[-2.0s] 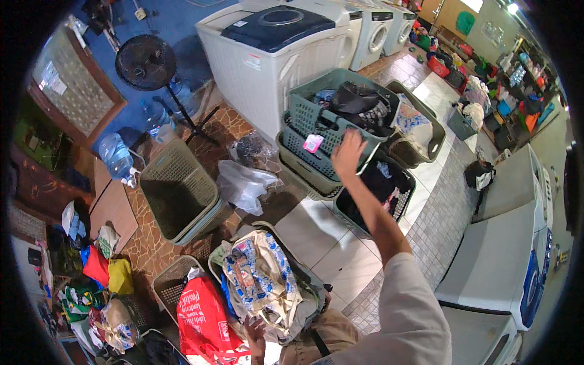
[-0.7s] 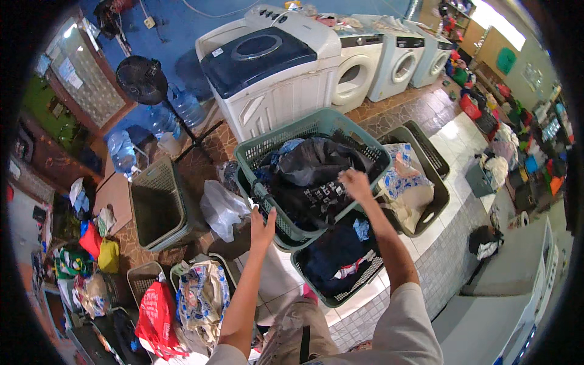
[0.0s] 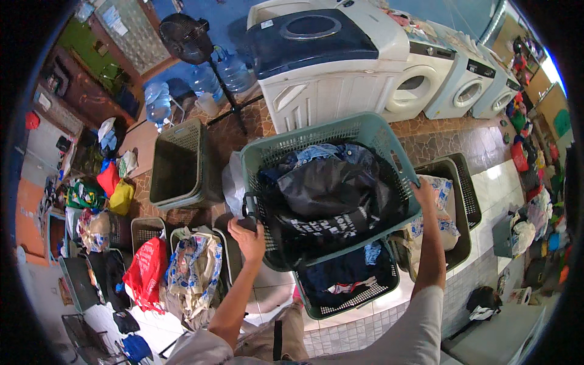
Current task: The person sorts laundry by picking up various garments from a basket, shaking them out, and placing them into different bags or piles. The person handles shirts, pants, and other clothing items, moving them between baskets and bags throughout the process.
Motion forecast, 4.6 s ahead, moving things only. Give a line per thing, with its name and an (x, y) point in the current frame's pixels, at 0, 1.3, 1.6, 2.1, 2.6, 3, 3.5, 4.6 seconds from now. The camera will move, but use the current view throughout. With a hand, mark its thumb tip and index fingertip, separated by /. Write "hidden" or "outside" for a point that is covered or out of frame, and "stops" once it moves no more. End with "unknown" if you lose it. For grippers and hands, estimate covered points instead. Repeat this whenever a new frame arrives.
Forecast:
green plastic laundry basket: (330, 190) (182, 340) (178, 337) (145, 346) outside outside outside outside
black tote bag with white lettering: (330, 201) (330, 201) (330, 201) (330, 201) (330, 201) (330, 201) (330, 201) outside
left hand: (257, 222)/(236, 214) (122, 305)/(126, 302) (117, 313)/(120, 307) (99, 297)/(103, 291) (107, 293)/(113, 290) (143, 359)/(150, 359) outside (134, 337)/(137, 338)
right hand: (413, 183)/(420, 182) outside outside outside outside outside outside unknown

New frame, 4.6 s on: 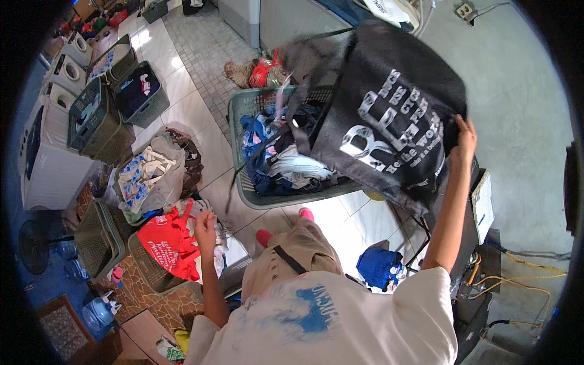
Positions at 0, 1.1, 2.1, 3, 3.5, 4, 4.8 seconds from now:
black tote bag with white lettering: (388, 114) (443, 110) stops
grey and cream bra: hidden (309, 153) (418, 87) (406, 90) stops
black bra: hidden hidden (317, 142) (376, 120) (406, 115) (412, 112) (412, 112)
denim jacket with red flowers: (265, 146) (265, 146) (265, 146) (265, 146) (314, 135) (319, 135) (387, 97)
left hand: (211, 217)/(209, 212) (328, 156)/(318, 154) (304, 141)/(302, 124) (320, 126)/(318, 128) (300, 130)/(290, 118) (324, 146)/(320, 149) (215, 111)/(235, 101)
right hand: (458, 116)/(462, 113) (376, 155)/(376, 138) (428, 111)/(437, 102) (387, 128)/(381, 110) (405, 125)/(416, 119) (324, 176)/(340, 149) (457, 116)/(458, 95)

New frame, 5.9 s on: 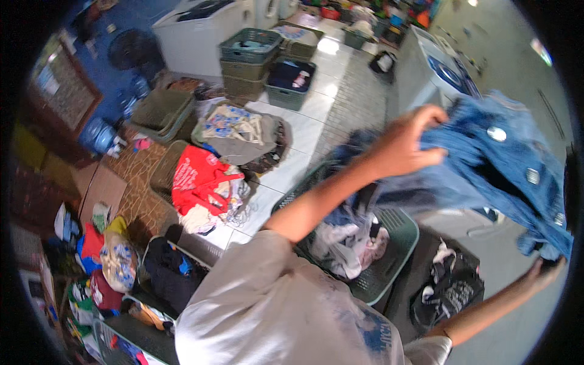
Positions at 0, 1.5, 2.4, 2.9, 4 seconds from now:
denim jacket with red flowers: (484, 164) (416, 257) (459, 175) (462, 187) (404, 183)
left hand: (438, 155)/(438, 123) (389, 221)/(391, 213) (535, 119)/(532, 108) (457, 68)/(446, 56) (388, 116)/(395, 113)

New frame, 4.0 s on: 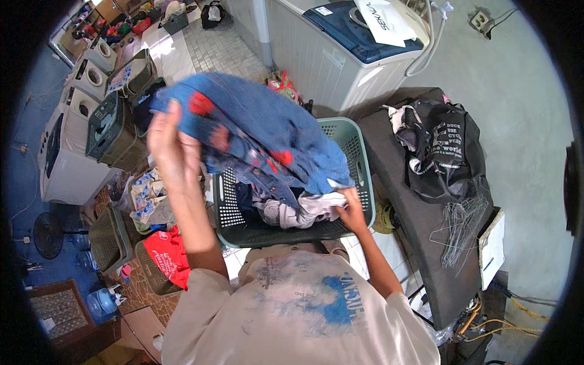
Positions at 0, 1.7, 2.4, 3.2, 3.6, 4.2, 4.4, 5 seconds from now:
denim jacket with red flowers: (255, 137) (354, 214) (332, 207) (324, 206) (326, 205) (346, 198) (340, 200) (336, 211)
wire hanger: hidden hidden (464, 232) (471, 239) (487, 271) (425, 212) (359, 216) (375, 234)
left hand: (168, 110)/(174, 96) (313, 148)/(318, 138) (336, 183)/(339, 169) (315, 191)/(312, 179) (316, 193)/(309, 181) (331, 147)/(325, 139) (331, 161)/(327, 152) (359, 209)/(349, 191)
right hand: (340, 208)/(341, 195) (398, 198)/(395, 195) (459, 223)/(462, 221) (470, 241)/(471, 239) (503, 257)/(506, 253) (439, 220)/(431, 222) (384, 211)/(377, 216) (361, 223)/(359, 230)

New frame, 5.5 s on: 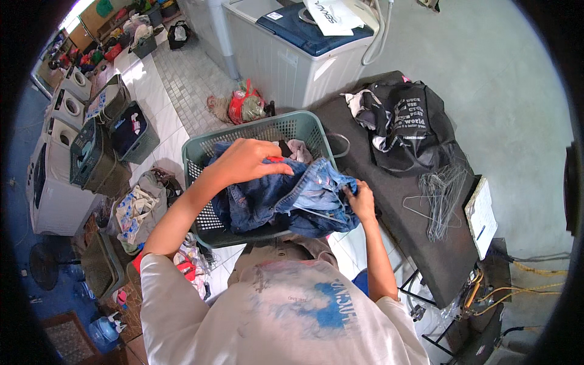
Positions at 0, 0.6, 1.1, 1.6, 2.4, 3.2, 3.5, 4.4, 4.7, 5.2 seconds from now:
denim jacket with red flowers: (287, 193) (259, 137) (146, 114) (90, 209) (86, 243) (111, 329) (133, 309) (128, 304) (130, 308) (130, 310)
wire hanger: (321, 208) (276, 130) (117, 20) hidden hidden (110, 335) (134, 313) hidden hidden hidden
red tote bag with white lettering: (182, 269) (182, 269) (182, 269) (182, 269) (182, 269) (182, 269) (182, 269) (165, 277) (185, 275) (180, 271)
left hand: (288, 173)/(273, 161) (189, 77)/(178, 81) (88, 64)/(84, 76) unknown
right hand: (347, 188)/(356, 182) (355, 98)/(349, 95) (248, 83)/(223, 45) (95, 44)/(92, 39) unknown

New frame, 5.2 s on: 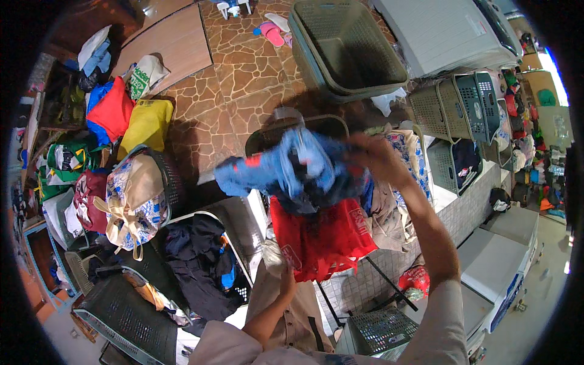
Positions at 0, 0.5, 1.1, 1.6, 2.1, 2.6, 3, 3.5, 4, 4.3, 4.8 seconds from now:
denim jacket with red flowers: (297, 172) (296, 142) stops
red tote bag with white lettering: (319, 237) (318, 226) (315, 235) (311, 225) (325, 251) stops
white and pale blue shirt: (357, 359) (357, 359) (357, 359) (357, 359) (357, 359) (353, 349) outside outside outside outside outside
left hand: (295, 275)/(292, 261) (293, 274)/(293, 264) (289, 299)/(280, 287) (280, 299)/(288, 277) (279, 267)/(284, 266) (356, 318)/(364, 315) outside outside unknown
right hand: (347, 156)/(341, 143) (316, 169)/(316, 157) (365, 271)/(364, 261) (332, 260)/(342, 246) (372, 309)/(376, 302) (345, 345)/(350, 346) outside outside outside outside unknown

